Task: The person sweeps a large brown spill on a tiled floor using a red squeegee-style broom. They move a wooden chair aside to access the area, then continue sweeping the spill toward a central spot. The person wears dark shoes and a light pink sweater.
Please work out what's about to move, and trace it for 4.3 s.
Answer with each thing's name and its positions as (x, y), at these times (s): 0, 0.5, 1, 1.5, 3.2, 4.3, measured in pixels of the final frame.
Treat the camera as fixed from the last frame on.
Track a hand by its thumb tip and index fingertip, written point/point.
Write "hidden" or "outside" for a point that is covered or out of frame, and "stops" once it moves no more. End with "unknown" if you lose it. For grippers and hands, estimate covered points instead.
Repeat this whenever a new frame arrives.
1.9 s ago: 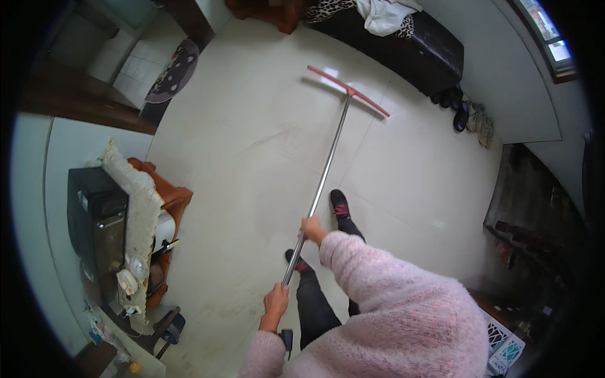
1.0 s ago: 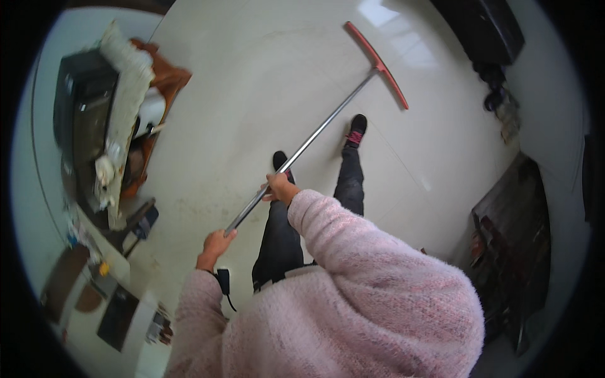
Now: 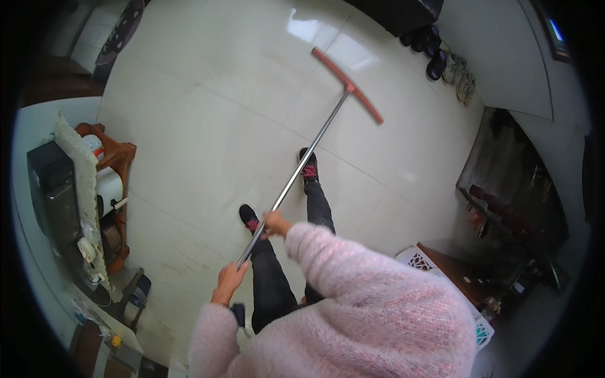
red squeegee broom with metal handle: (308, 155) (355, 104) (328, 153) (392, 139) (418, 168) (482, 135)
left hand: (246, 264)/(239, 268) (292, 198)/(281, 207) (258, 261)/(246, 266) (333, 222)/(319, 228) (375, 244)/(362, 254) (485, 120)/(484, 112)
right hand: (260, 234)/(263, 225) (309, 148)/(309, 153) (272, 229)/(274, 222) (348, 171)/(345, 176) (371, 220)/(370, 215) (469, 122)/(466, 121)

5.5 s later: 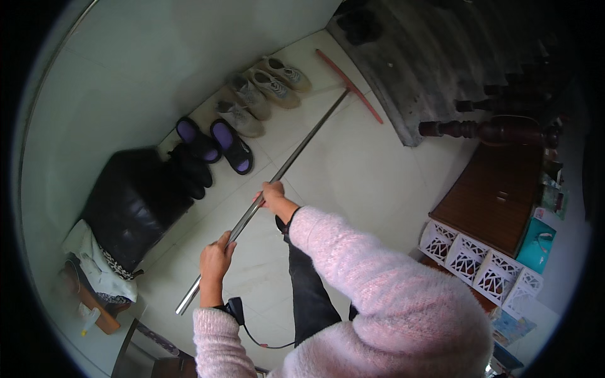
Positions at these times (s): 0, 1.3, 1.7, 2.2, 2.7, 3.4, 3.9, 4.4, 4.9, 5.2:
red squeegee broom with metal handle: (282, 172) (315, 305) (345, 292) (426, 233) (424, 227) (351, 297) (383, 257) (339, 299) (396, 260) (431, 238)
left hand: (236, 241)/(230, 230) outside (303, 375)/(298, 370) (374, 317)/(367, 316) (395, 299)/(387, 301) (298, 377)/outside (350, 332)/(343, 333) (303, 377)/outside (351, 332)/(341, 335) (400, 287)/(393, 287)
right hand: (265, 181)/(265, 182) (290, 356)/(290, 357) (308, 331)/(305, 331) (402, 245)/(397, 247) (398, 232)/(398, 234) (319, 323)/(317, 322) (351, 273)/(354, 274) (309, 342)/(311, 338) (366, 278)/(366, 279) (412, 244)/(410, 246)

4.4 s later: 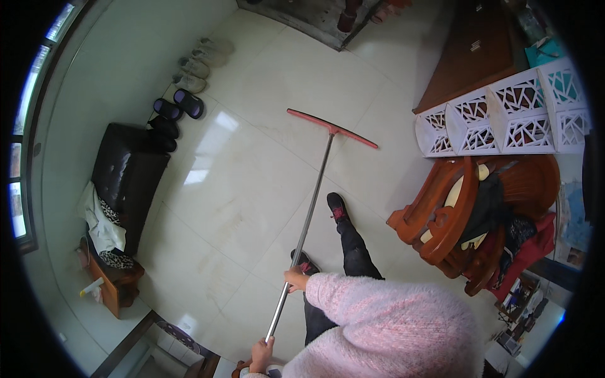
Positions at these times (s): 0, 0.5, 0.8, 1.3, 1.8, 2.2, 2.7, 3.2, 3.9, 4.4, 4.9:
red squeegee broom with metal handle: (309, 215) (358, 141) (390, 99) (354, 163) (308, 231) (368, 161) (336, 210) (330, 214) (349, 180) (315, 240) (348, 234)
left hand: (274, 338)/(269, 344) (313, 245)/(303, 253) (370, 164)/(361, 170) (315, 268)/(307, 274) (265, 342)/(258, 348) (341, 258)/(333, 264) (295, 318)/(287, 322) (285, 322)/(279, 324) (312, 287)/(304, 290) (265, 342)/(256, 347) (293, 308)/(283, 312)
right hand: (285, 285)/(288, 280) (333, 177)/(336, 181) (377, 121)/(378, 126) (321, 231)/(328, 224) (278, 285)/(278, 287) (351, 186)/(353, 191) (311, 252)/(312, 254) (302, 260)/(306, 261) (327, 223)/(328, 224) (286, 282)/(287, 283) (329, 247)/(328, 247)

